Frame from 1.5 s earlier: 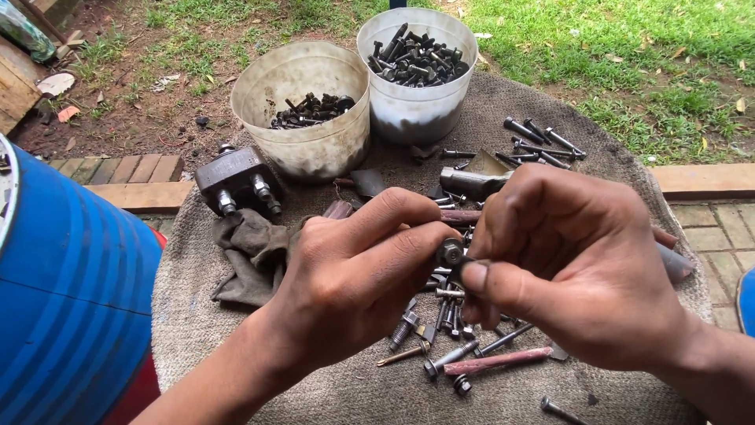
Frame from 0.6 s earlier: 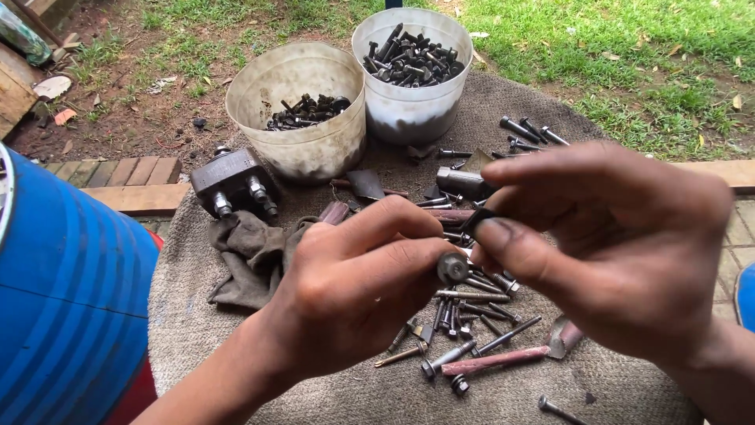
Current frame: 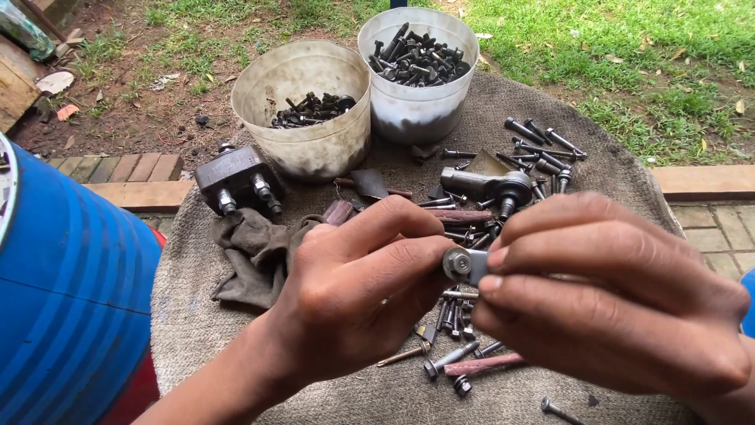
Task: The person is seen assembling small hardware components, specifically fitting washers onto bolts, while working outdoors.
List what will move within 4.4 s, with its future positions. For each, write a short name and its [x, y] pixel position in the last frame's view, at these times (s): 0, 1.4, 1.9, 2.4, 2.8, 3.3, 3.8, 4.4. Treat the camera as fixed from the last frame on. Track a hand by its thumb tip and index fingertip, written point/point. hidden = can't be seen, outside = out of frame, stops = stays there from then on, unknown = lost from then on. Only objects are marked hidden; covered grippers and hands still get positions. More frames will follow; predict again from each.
flanged hex-head bolt: [458, 263] [456, 264] [463, 278] [448, 250] [457, 255] [459, 251] [462, 260] [465, 260]
small folded piece of sandpaper: [478, 267] [476, 268] [484, 233] [465, 261] [473, 265] [477, 245] [479, 266] [477, 272]
left hand: [450, 266]/[453, 254] [448, 271]/[459, 252] [456, 287]/[467, 260] [437, 247]/[454, 232] [438, 256]/[464, 229] [446, 259]/[469, 228] [445, 263]/[464, 238] [449, 261]/[463, 243]
right hand: [468, 324]/[476, 288] [463, 319]/[482, 283] [474, 257]/[502, 240] [467, 259]/[481, 254] [478, 254]/[493, 256] [482, 238]/[497, 239] [484, 264]/[510, 266] [483, 265]/[511, 269]

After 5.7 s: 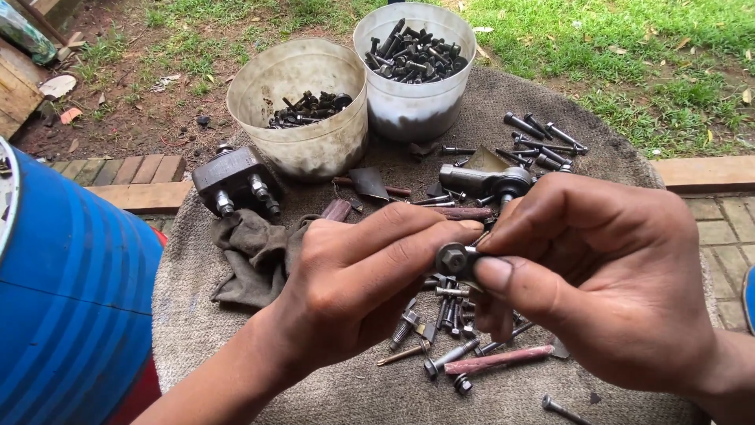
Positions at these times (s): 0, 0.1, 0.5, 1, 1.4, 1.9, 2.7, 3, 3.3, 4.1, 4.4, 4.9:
flanged hex-head bolt: [452, 259] [456, 263] [460, 269] [465, 267] [465, 267] [466, 262] [463, 265] [462, 260] [462, 257] [461, 269] [464, 274] [463, 276]
small folded piece of sandpaper: [471, 267] [476, 266] [479, 277] [486, 266] [485, 260] [485, 267] [483, 261] [482, 256] [480, 261] [480, 276] [483, 276] [481, 291]
left hand: [432, 263]/[471, 228] [433, 266]/[470, 230] [433, 268]/[466, 239] [437, 271]/[465, 243] [440, 269]/[465, 243] [440, 269]/[467, 242] [444, 271]/[465, 243] [446, 271]/[462, 242] [445, 259]/[456, 237] [443, 267]/[470, 243] [438, 274]/[477, 253] [442, 278]/[476, 259]
right hand: [482, 272]/[498, 262] [486, 270]/[511, 267] [483, 275]/[519, 273] [489, 263]/[532, 266] [487, 254]/[536, 261] [488, 261]/[539, 271] [494, 255]/[528, 257] [492, 262]/[527, 259] [486, 258]/[521, 258] [480, 275]/[516, 274] [486, 275]/[511, 273] [485, 289]/[512, 286]

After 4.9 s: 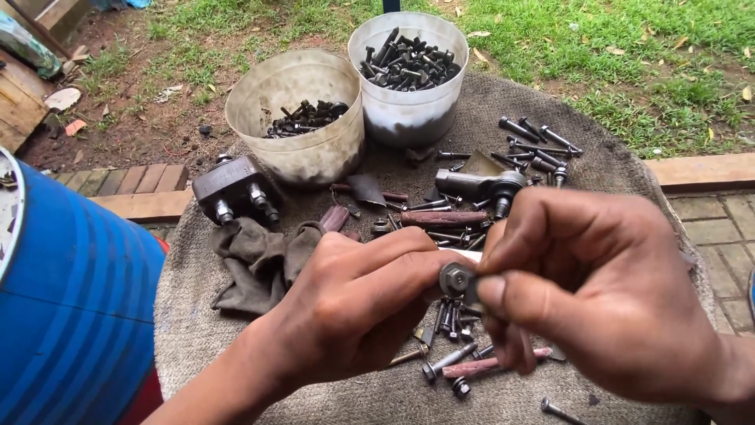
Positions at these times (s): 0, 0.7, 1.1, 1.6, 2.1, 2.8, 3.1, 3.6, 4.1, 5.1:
flanged hex-head bolt: [454, 279] [444, 276] [445, 280] [431, 262] [441, 260] [440, 250] [440, 256] [444, 264] [448, 271] [454, 285]
small folded piece of sandpaper: [472, 293] [497, 181] [467, 256] [459, 269] [453, 278] [458, 255] [449, 282] [457, 283] [466, 283] [476, 282]
left hand: [433, 281]/[466, 261] [425, 284]/[458, 254] [437, 284]/[444, 258] [411, 260]/[443, 239] [416, 256]/[441, 243] [425, 261]/[438, 234] [426, 263]/[437, 241] [415, 268]/[441, 245] [418, 278]/[447, 255] [422, 284]/[452, 268]
right hand: [475, 291]/[502, 287] [516, 192]/[529, 176] [468, 289]/[483, 271] [474, 280]/[470, 255] [464, 279]/[497, 272] [470, 248]/[503, 249] [455, 275]/[497, 276] [462, 278]/[500, 271] [473, 279]/[520, 279] [483, 281]/[527, 271]

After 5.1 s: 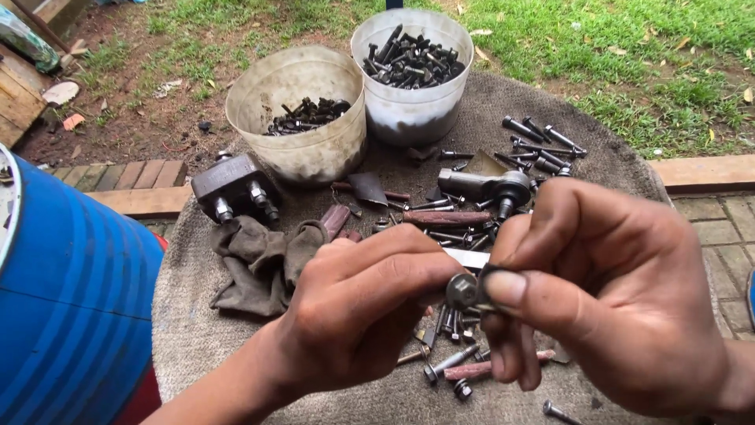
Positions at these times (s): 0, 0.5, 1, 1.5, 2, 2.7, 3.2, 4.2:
flanged hex-head bolt: [462, 290] [462, 290] [457, 271] [454, 269] [447, 260] [445, 262] [457, 262] [455, 275]
small folded piece of sandpaper: [485, 287] [478, 311] [476, 272] [468, 290] [466, 262] [451, 295] [473, 266] [474, 276]
left hand: [430, 289]/[459, 272] [433, 290]/[459, 273] [437, 276]/[447, 259] [443, 271]/[448, 260] [439, 258]/[434, 256] [431, 271]/[432, 256] [440, 271]/[443, 252] [446, 282]/[448, 264]
right hand: [492, 287]/[538, 277] [490, 304]/[534, 296] [481, 270]/[530, 270] [477, 284]/[519, 278] [478, 261]/[504, 250] [459, 293]/[480, 294] [486, 267]/[501, 259] [482, 274]/[516, 261]

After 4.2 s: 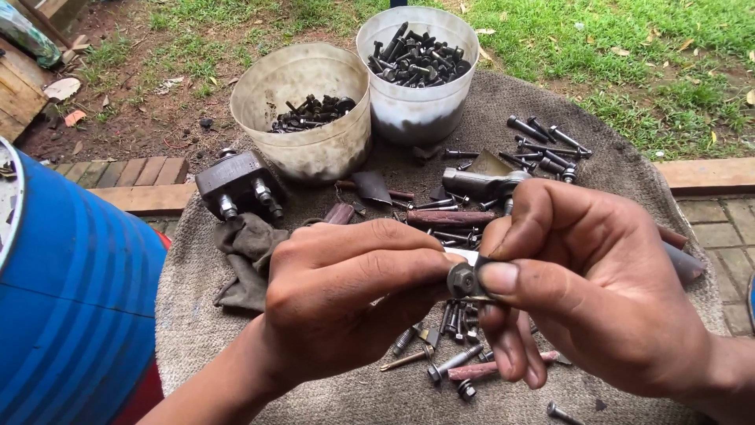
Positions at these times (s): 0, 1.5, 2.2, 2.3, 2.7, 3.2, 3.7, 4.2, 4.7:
flanged hex-head bolt: [461, 280] [440, 247] [439, 260] [441, 263] [447, 262] [454, 261] [454, 264] [457, 268] [460, 268]
small folded piece of sandpaper: [480, 281] [472, 242] [469, 243] [463, 249] [465, 266] [472, 259] [470, 279] [475, 274] [474, 291]
left hand: [452, 287]/[454, 269] [425, 250]/[429, 236] [423, 268]/[432, 240] [423, 266]/[437, 241] [431, 263]/[438, 241] [432, 262]/[441, 244] [432, 262]/[442, 247] [435, 265]/[449, 251] [436, 270]/[453, 256]
right hand: [488, 279]/[522, 267] [467, 252]/[483, 234] [477, 265]/[489, 253] [471, 274]/[444, 209] [474, 267]/[489, 255] [476, 256]/[516, 258] [472, 280]/[502, 271] [479, 268]/[511, 268] [480, 286]/[512, 283]

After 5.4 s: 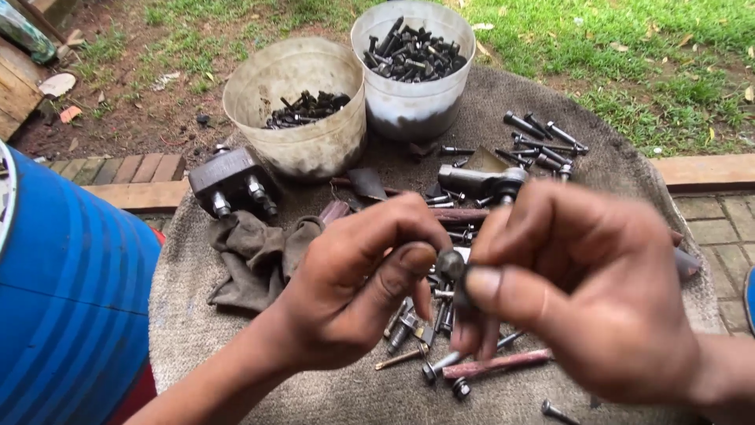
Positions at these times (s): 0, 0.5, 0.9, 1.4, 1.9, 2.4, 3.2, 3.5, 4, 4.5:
flanged hex-head bolt: [448, 264] [448, 285] [416, 234] [404, 206] [413, 199] [421, 217] [422, 228] [424, 232] stops
small folded piece of sandpaper: [462, 289] [466, 286] [422, 322] [417, 219] [433, 199] [435, 218] [434, 228] [435, 226] [439, 208] [435, 238]
left hand: [425, 255]/[435, 267] [430, 260]/[433, 292] [397, 217]/[413, 236] [396, 211]/[399, 198] [407, 212]/[409, 198] [415, 229]/[418, 222] [416, 242]/[420, 239] [423, 244]/[420, 255] [416, 253]/[414, 253] [423, 248]/[415, 253]
right hand: [471, 272]/[507, 270] [478, 302]/[504, 290] [426, 319]/[443, 327] [424, 234]/[411, 216] [435, 205]/[435, 185] [430, 214]/[438, 209] [429, 224]/[434, 216] [434, 214]/[436, 210] [437, 214]/[439, 202] [435, 239]/[441, 231]

